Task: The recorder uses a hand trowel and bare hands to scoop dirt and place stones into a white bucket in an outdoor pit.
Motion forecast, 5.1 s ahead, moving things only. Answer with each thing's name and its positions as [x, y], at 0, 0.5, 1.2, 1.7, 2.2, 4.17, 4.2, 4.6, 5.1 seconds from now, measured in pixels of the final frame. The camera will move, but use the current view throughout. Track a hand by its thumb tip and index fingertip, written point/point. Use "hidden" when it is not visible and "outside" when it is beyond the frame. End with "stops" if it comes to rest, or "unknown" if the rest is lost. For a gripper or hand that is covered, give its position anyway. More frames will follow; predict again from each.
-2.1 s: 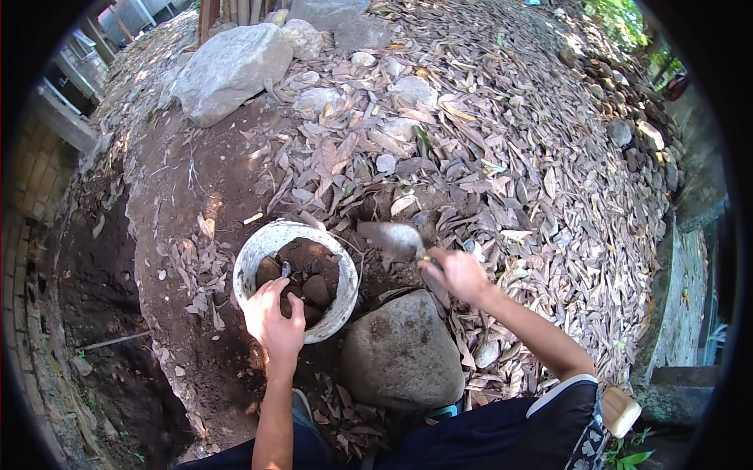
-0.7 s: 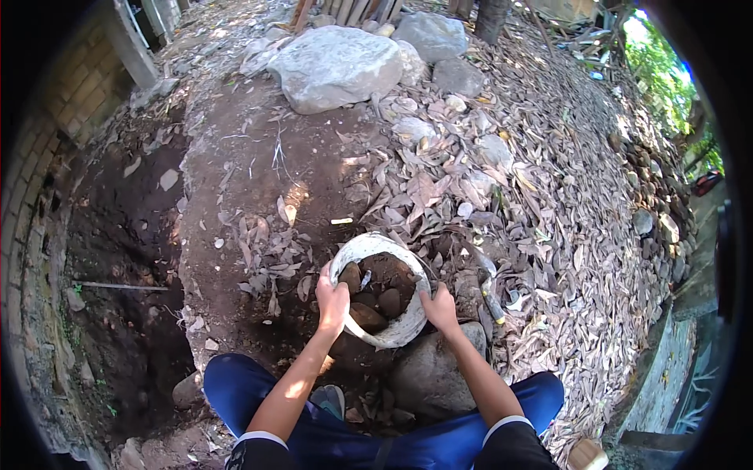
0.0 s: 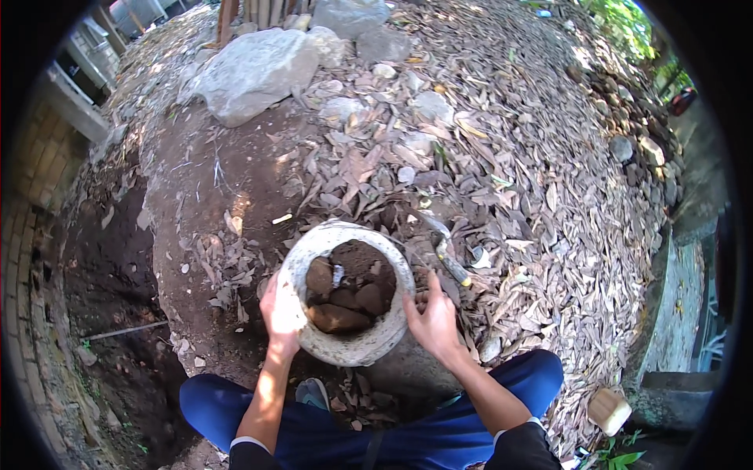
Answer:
white plastic bucket: [346, 294] [313, 341] [278, 425] outside outside outside outside outside outside
metal hand trowel: [444, 247] [435, 233] [344, 288] [255, 413] outside outside outside outside outside
left hand: [289, 283]/[290, 267] [277, 373]/[253, 340] [257, 468]/[229, 446] outside outside outside outside outside outside
right hand: [409, 297]/[425, 271] [433, 272]/[445, 244] [358, 324]/[357, 284] [293, 431]/[262, 412] outside outside outside outside outside/[206, 469]

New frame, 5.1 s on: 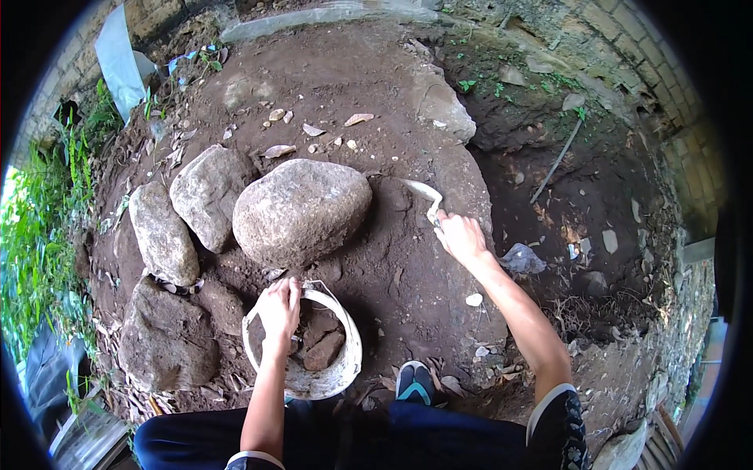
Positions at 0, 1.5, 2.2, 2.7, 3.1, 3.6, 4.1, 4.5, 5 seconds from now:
metal hand trowel: [431, 197] [416, 228] [415, 218] [429, 190] [399, 253] [426, 186] [396, 271] [440, 203] [441, 215]
small rounded brown stone: [394, 196] [383, 237] [400, 303] stops
left hand: [296, 283]/[292, 289] [325, 261]/[308, 229] stops
right hand: [439, 229]/[445, 220] [439, 260]/[436, 247] [433, 248]/[436, 238] [441, 219]/[443, 211] [424, 281]/[423, 269] [433, 211]/[433, 207] [413, 292]/[417, 286] [430, 233]/[431, 236] [451, 247]/[452, 240]

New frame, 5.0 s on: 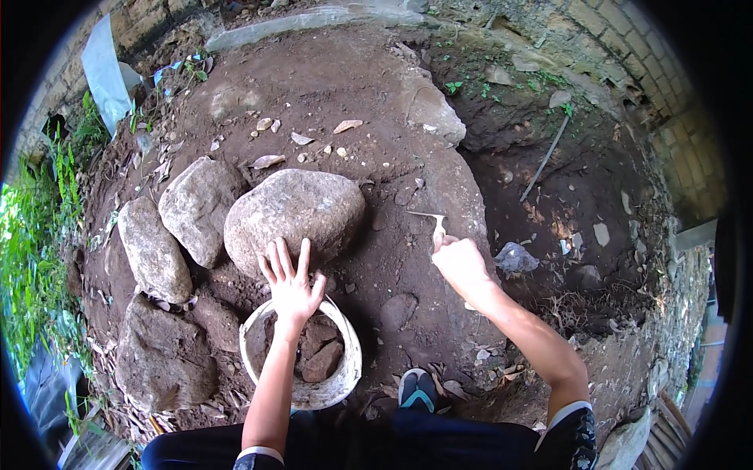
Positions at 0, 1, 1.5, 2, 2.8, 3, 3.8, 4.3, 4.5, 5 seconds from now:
metal hand trowel: [435, 221] [432, 220] [409, 245] [432, 235] [409, 272] [426, 265] [364, 273] [389, 269] [404, 277] [405, 255]
dirt-covered angular stone: hidden hidden [414, 219] [418, 226] [392, 246] [410, 245] [373, 230] [406, 219] stops
right hand: [447, 253]/[447, 245] [447, 257]/[444, 232] [424, 285]/[427, 264] [426, 266]/[434, 253] [406, 290]/[402, 292] [420, 279]/[418, 283] [365, 278]/[362, 284] [396, 271]/[388, 278] [405, 285]/[399, 293] [404, 269]/[401, 266]

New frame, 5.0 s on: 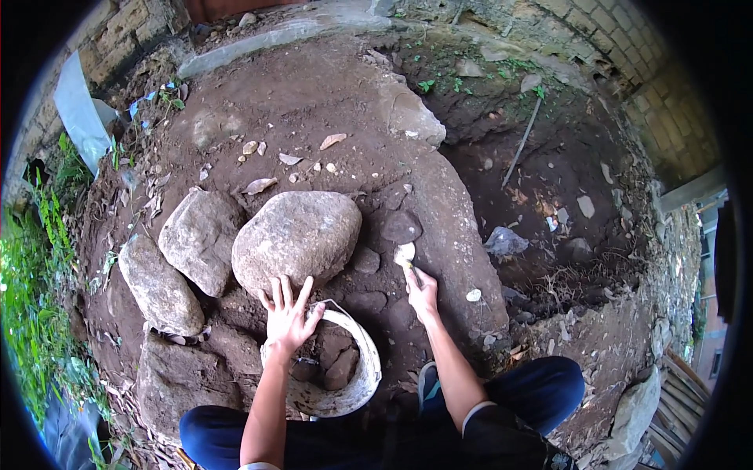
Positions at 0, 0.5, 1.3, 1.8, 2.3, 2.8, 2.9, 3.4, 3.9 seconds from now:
metal hand trowel: [406, 256] [402, 244] [377, 346] [443, 304] [418, 330] [409, 309] [409, 311] [387, 328] [418, 321]
small rounded brown stone: [401, 315] [401, 315] [401, 315] [401, 315] [401, 315] [398, 301] [399, 296] [361, 321] [337, 362]
dirt-covered angular stone: [400, 227] [394, 220] [355, 332] [318, 378] stops
left hand: [323, 307]/[306, 276] [328, 306]/[309, 272] [285, 331]/[264, 304] [325, 345]/[320, 315] [315, 354]/[317, 328] [311, 352]/[310, 325] [309, 351]/[307, 326] [294, 347]/[286, 323] [302, 346]/[297, 323]
right hand: [407, 270]/[403, 267] [409, 260]/[405, 256] [405, 377]/[404, 357] [441, 336]/[448, 331] [412, 349]/[418, 346] [417, 326]/[411, 333] [419, 326]/[412, 331] [400, 375]/[405, 353] [421, 340]/[427, 339]

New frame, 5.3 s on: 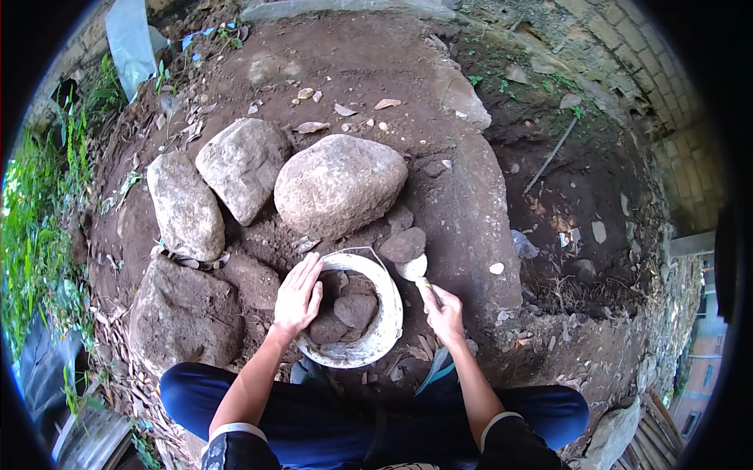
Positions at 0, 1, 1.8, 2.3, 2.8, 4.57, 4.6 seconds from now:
metal hand trowel: [413, 267] [415, 258] [418, 240] [406, 289] [438, 260] [417, 262] [413, 265]
small dark oblong stone: [404, 244] [335, 284] stops
small flat grey stone: [399, 217] [399, 217] [413, 213] [368, 288] [361, 291] stops
right hand: [425, 290]/[421, 289] [419, 278]/[418, 284] [426, 257]/[421, 258] [434, 329]/[440, 306] [440, 281]/[443, 286] [433, 303]/[438, 286] [434, 310]/[441, 290]

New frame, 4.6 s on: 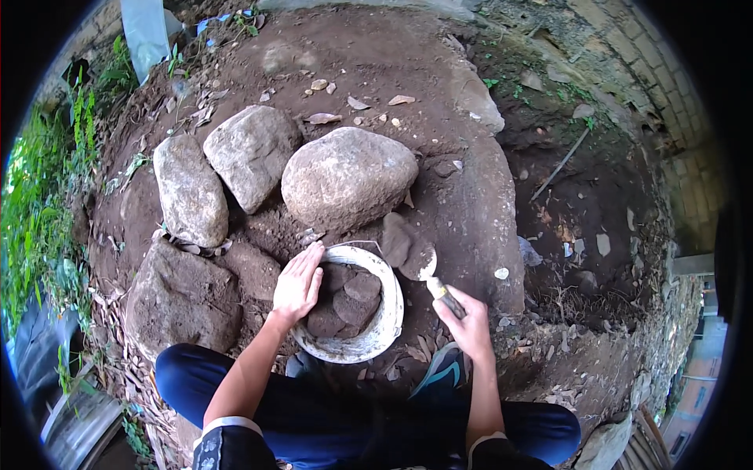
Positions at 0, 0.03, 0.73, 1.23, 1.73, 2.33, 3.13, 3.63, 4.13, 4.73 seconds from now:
metal hand trowel: [420, 262] [416, 265] [439, 275] [430, 266] [424, 273] [417, 270] [403, 279] [417, 282] [418, 265] [391, 294]
right hand: [434, 304]/[440, 288] [434, 311]/[443, 292] [432, 297]/[438, 297] [424, 294]/[430, 293] [419, 298]/[427, 292] [420, 289]/[416, 286] [431, 322]/[436, 301] [418, 303]/[422, 302] [422, 283]/[422, 293] [421, 334]/[426, 312]

